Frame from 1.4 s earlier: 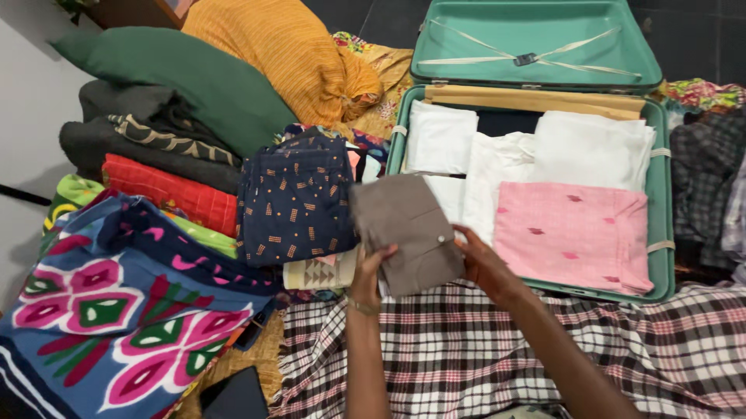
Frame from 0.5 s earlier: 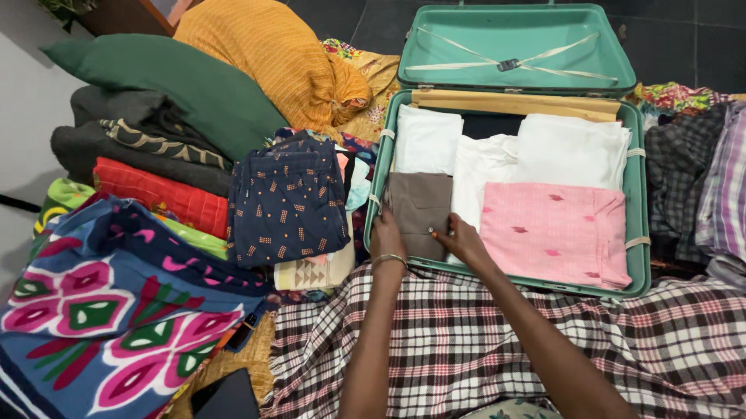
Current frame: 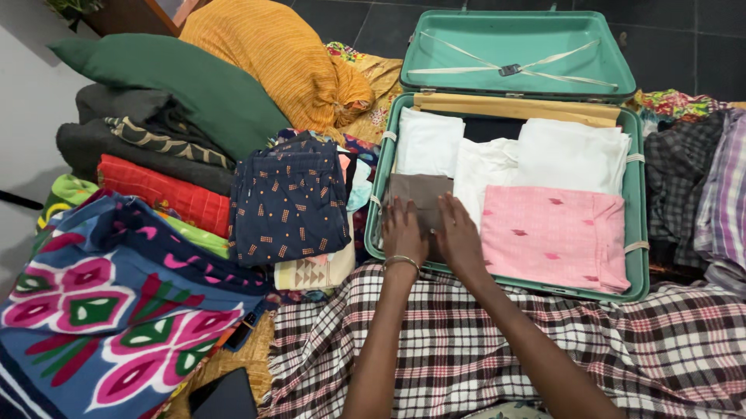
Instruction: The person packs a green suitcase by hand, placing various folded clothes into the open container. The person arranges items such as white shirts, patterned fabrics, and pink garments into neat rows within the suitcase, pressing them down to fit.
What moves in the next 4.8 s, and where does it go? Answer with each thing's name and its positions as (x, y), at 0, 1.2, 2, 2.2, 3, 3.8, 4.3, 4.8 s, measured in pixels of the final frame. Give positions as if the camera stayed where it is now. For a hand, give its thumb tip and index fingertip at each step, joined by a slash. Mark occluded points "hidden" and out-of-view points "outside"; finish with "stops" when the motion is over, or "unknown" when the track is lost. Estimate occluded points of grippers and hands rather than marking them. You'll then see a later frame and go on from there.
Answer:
folded navy patterned garment: (290, 201) (290, 201) (290, 201) (290, 201) (294, 199) (297, 204) (304, 210) (315, 219)
left hand: (424, 238)/(408, 200) (424, 248)/(411, 204) (428, 237)/(411, 211) (408, 228)/(402, 212) (321, 264)/(304, 259) (260, 248)/(276, 236) (285, 246)/(286, 246) (305, 259)/(283, 255)
right hand: (436, 229)/(443, 197) (428, 242)/(433, 207) (434, 236)/(438, 211) (433, 237)/(434, 214) (330, 234)/(343, 217) (335, 227)/(341, 219) (356, 222)/(361, 214) (363, 236)/(373, 208)

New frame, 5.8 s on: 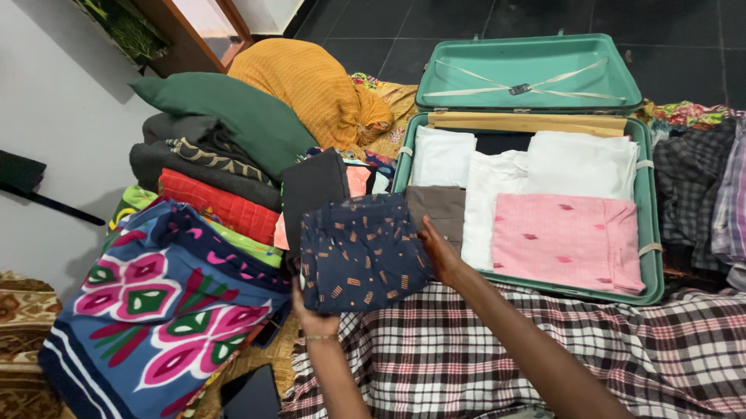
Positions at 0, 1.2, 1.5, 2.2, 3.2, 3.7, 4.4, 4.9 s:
folded navy patterned garment: (362, 253) (493, 249) (495, 253) stops
left hand: (294, 281)/(310, 263) (448, 247)/(449, 236) (449, 256)/(451, 238) (457, 256)/(453, 239) stops
right hand: (427, 218)/(417, 235) (532, 250)/(532, 222) (534, 256)/(534, 229) (536, 257)/(540, 230) (536, 257)/(538, 232) (536, 258)/(537, 232) (537, 258)/(540, 234) (536, 260)/(544, 226)

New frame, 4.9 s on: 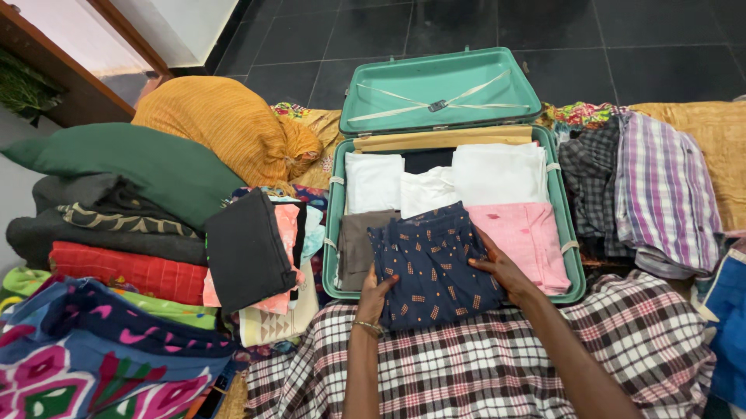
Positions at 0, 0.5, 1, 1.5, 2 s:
folded navy patterned garment: (435, 265) (410, 205) (390, 190) stops
left hand: (399, 276)/(389, 255) (377, 219)/(366, 199) (354, 198)/(341, 177) (360, 197)/(342, 169) (383, 178)/(377, 153)
right hand: (469, 263)/(472, 229) (446, 210)/(456, 171) (421, 199)/(433, 165) (407, 182)/(413, 154) (390, 178)/(395, 152)

